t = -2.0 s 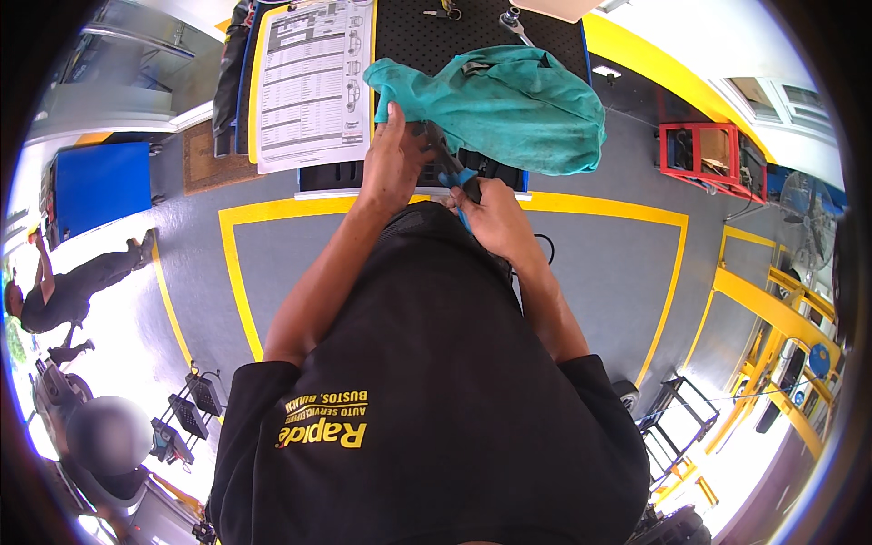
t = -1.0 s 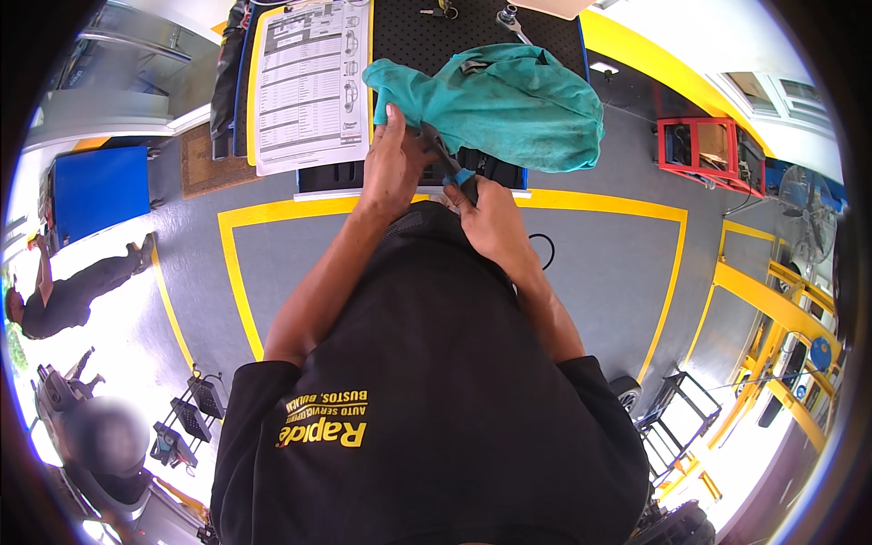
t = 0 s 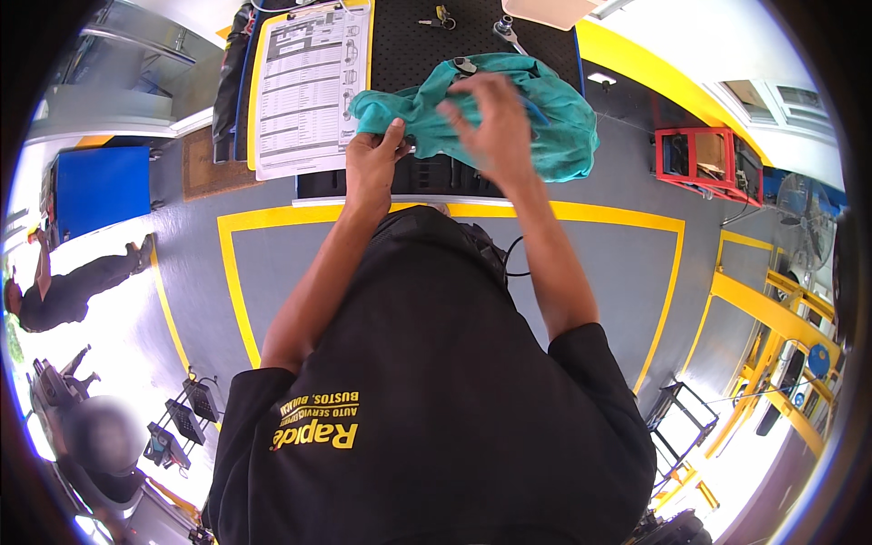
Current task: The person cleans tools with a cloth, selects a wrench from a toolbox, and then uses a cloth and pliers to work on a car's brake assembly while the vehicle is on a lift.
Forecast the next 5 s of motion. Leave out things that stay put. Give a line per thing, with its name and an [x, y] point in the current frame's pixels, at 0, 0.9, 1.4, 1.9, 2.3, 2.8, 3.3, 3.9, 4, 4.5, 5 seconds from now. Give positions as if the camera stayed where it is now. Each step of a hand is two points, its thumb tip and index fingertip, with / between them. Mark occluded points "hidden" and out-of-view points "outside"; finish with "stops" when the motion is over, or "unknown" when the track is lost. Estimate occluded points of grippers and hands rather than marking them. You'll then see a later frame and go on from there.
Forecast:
large teal cloth: [525, 125] [533, 114] [537, 111] [538, 113] [538, 109] [540, 110] [533, 118] [527, 116] stops
blue-handled cutting pliers: [520, 101] [499, 87] stops
left hand: [398, 120]/[404, 123] [424, 122]/[425, 110] [437, 139]/[427, 132] [403, 136]/[400, 139] [410, 99]/[406, 94] [450, 133]/[422, 147] [422, 148]/[415, 173] [421, 147]/[402, 166] [416, 145]/[398, 162] [378, 158]/[380, 152] [398, 150]/[388, 147]
right hand: [442, 112]/[457, 86] [446, 124]/[448, 117] [447, 127]/[448, 123] [454, 120]/[454, 115] [440, 104]/[440, 100] [444, 124]/[458, 123] [432, 92]/[446, 96] [431, 121]/[437, 120] [427, 115]/[435, 120] [431, 89]/[444, 91] [442, 134]/[442, 125]

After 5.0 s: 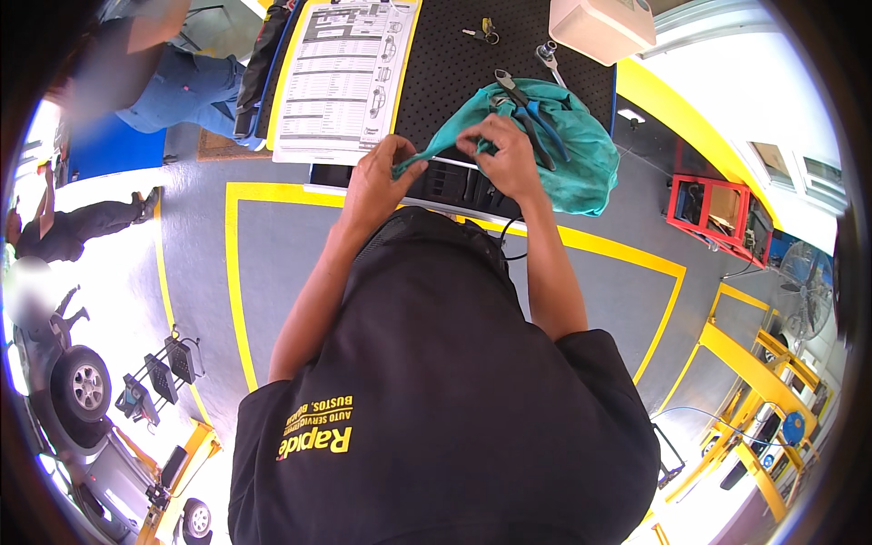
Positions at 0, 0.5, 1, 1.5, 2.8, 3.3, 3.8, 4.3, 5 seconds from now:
large teal cloth: [552, 143] [523, 141] [518, 140] [527, 145] stops
blue-handled cutting pliers: [530, 110] [530, 112] [547, 121] [490, 196] [469, 179] [470, 177] [466, 180] stops
left hand: [419, 157]/[410, 152] [434, 174]/[430, 180] [422, 140]/[418, 142] [423, 151]/[424, 149] [427, 151]/[425, 150] [424, 149]/[424, 153] stops
right hand: [464, 148]/[466, 139] [523, 132]/[540, 119] [534, 135]/[543, 143] [495, 223]/[480, 209] [467, 196]/[477, 195] [462, 192]/[475, 201] [457, 193]/[472, 198] [454, 195]/[460, 199] [457, 197]/[467, 203]

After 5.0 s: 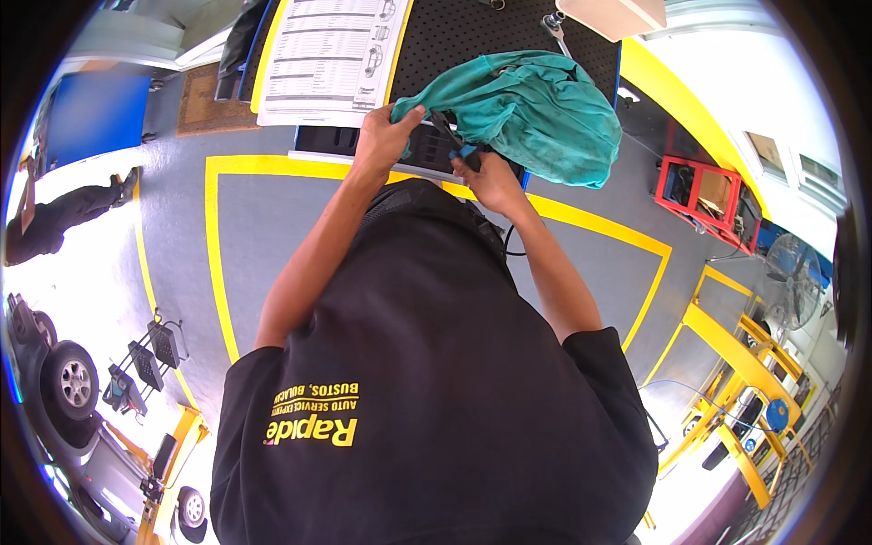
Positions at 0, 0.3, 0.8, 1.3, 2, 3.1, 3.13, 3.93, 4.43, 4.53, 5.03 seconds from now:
blue-handled cutting pliers: [461, 150] [468, 156] [481, 153] [477, 154] [471, 151] stops
left hand: [422, 111]/[418, 123] [416, 100]/[411, 111] [410, 101]/[420, 89] [424, 118]/[434, 107] [419, 122]/[430, 113] [425, 122]/[427, 109] [425, 122]/[426, 110] [417, 109]/[417, 101] stops
right hand: [453, 163]/[462, 169] [464, 172]/[479, 176] [475, 169]/[487, 176] [473, 169]/[490, 175] [473, 167]/[489, 171] [454, 162]/[468, 166] [453, 162]/[468, 165] [453, 156]/[462, 165] [469, 164]/[477, 163] stops

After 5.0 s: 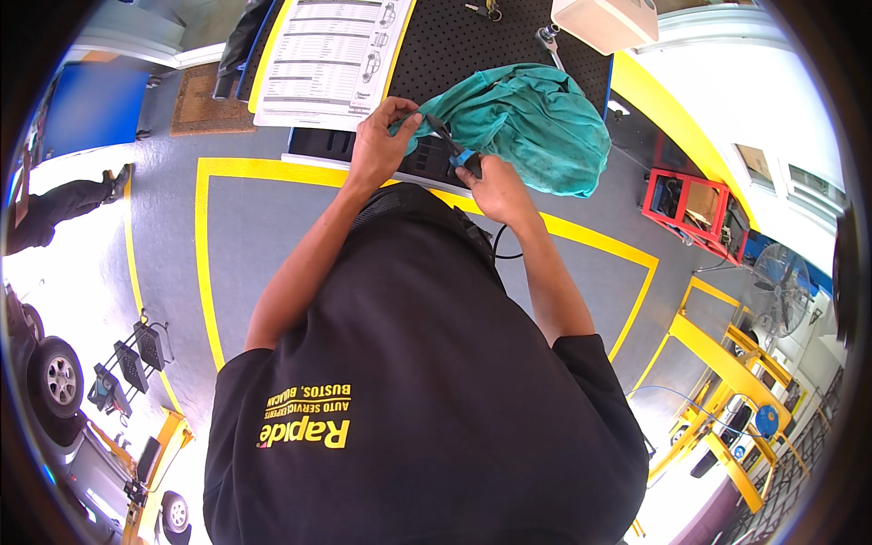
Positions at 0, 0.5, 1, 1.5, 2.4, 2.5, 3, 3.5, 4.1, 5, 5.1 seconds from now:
large teal cloth: [526, 123] [528, 123] [542, 127] [547, 127] [546, 126] [546, 127] [542, 128] [542, 129] [544, 129] [543, 121] [542, 119]
small teal cloth scrap: hidden hidden hidden hidden hidden hidden hidden hidden [424, 169] [373, 217] [337, 226]
blue-handled cutting pliers: [461, 155] [490, 155] [510, 61] stops
left hand: [419, 115]/[415, 112] [419, 114]/[416, 107] [420, 104]/[415, 100] [426, 91]/[420, 87] [435, 93]/[421, 87] [438, 95]/[424, 87] [428, 110]/[422, 116] [413, 106]/[399, 119] [397, 129]/[390, 147] [342, 207]/[354, 204] [298, 222]/[313, 217]
right hand: [459, 173]/[472, 174] [485, 166]/[497, 167] [443, 77]/[441, 55] [435, 100]/[443, 97] [437, 86]/[439, 77] [436, 86]/[437, 80] [424, 61]/[436, 67] [417, 82]/[433, 78] [419, 64]/[437, 63] [437, 53]/[452, 55] [432, 62]/[447, 63]

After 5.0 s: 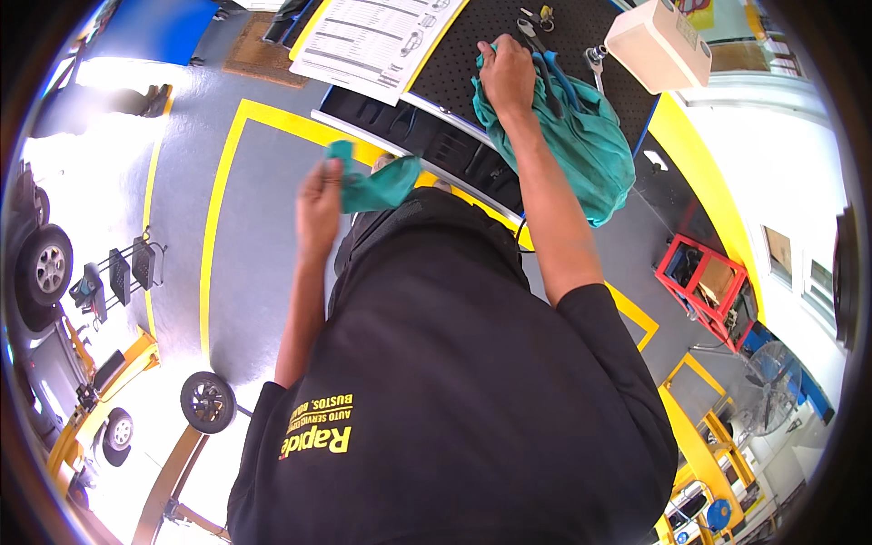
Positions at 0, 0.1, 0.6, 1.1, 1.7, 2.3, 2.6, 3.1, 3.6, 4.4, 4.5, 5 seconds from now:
large teal cloth: [570, 139] [568, 136] [553, 139] [609, 160] outside [473, 61] stops
small teal cloth scrap: [371, 185] [336, 186] [320, 169] [356, 132] [330, 177] [302, 206] [304, 206] [304, 206] [306, 200] [306, 196] [308, 194] [332, 120]
blue-handled cutting pliers: [548, 61] [548, 61] [548, 61] [548, 61] [548, 61] [540, 65] [536, 67] [376, 151] [351, 160] [348, 153] [346, 151] hidden
blue tool drawer with pliers and hex keys: [425, 143] [425, 143] [425, 143] [422, 144] [413, 160] [396, 173] [407, 175] [406, 174] [406, 174] [406, 174] [406, 174] [431, 141]
left hand: [343, 166]/[357, 169] [299, 171]/[317, 172] [327, 152]/[317, 142] [354, 138]/[363, 120] [336, 182]/[340, 174] [310, 208]/[317, 203] [311, 210]/[318, 205] [311, 211]/[318, 208] [314, 205]/[321, 201] [315, 201]/[321, 198] [316, 199]/[322, 196] [342, 127]/[338, 117]
right hand: [478, 48]/[493, 53] [470, 54]/[485, 59] [537, 142]/[561, 140] [720, 149]/[713, 136] unknown

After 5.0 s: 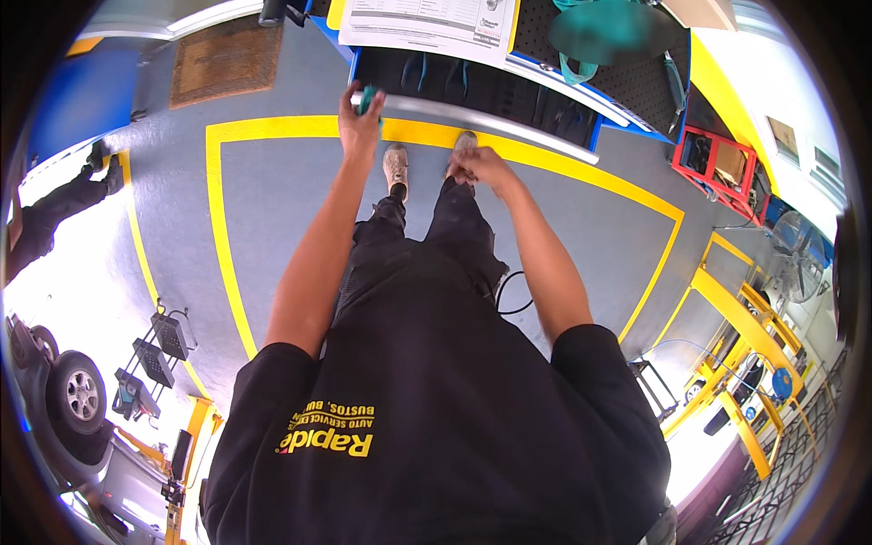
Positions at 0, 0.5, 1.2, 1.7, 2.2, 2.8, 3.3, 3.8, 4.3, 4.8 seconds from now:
small teal cloth scrap: [365, 99] [369, 119] [359, 182] [382, 158] [501, 159] [701, 282] [726, 314] [704, 362] [700, 383] [675, 421]
blue tool drawer with pliers and hex keys: [477, 95] [486, 79] hidden hidden hidden hidden hidden hidden hidden hidden
blue tool drawer with hammer and screwdrivers: hidden [475, 86] [461, 137] [469, 140] [538, 122] [715, 256] hidden hidden hidden hidden
silver locking pliers: hidden hidden [397, 121] [379, 136] [525, 149] [709, 281] [711, 334] [686, 384] [687, 402] [669, 431]
left hand: [383, 103]/[369, 94] [356, 108]/[366, 102] [403, 145]/[384, 137] [396, 158]/[374, 158] [517, 167]/[501, 156] [716, 291]/[693, 281] [720, 329]/[718, 321] [705, 360]/[703, 362] [700, 384]/[699, 384] [676, 419]/[674, 422]
right hand: [453, 152]/[452, 162] [487, 74]/[463, 68] [447, 185]/[428, 194] [438, 187]/[419, 198] [525, 134]/[492, 137] [687, 288]/[696, 285] [715, 344]/[708, 322] [694, 385]/[682, 376] [692, 398]/[690, 395] [675, 426]/[669, 425]

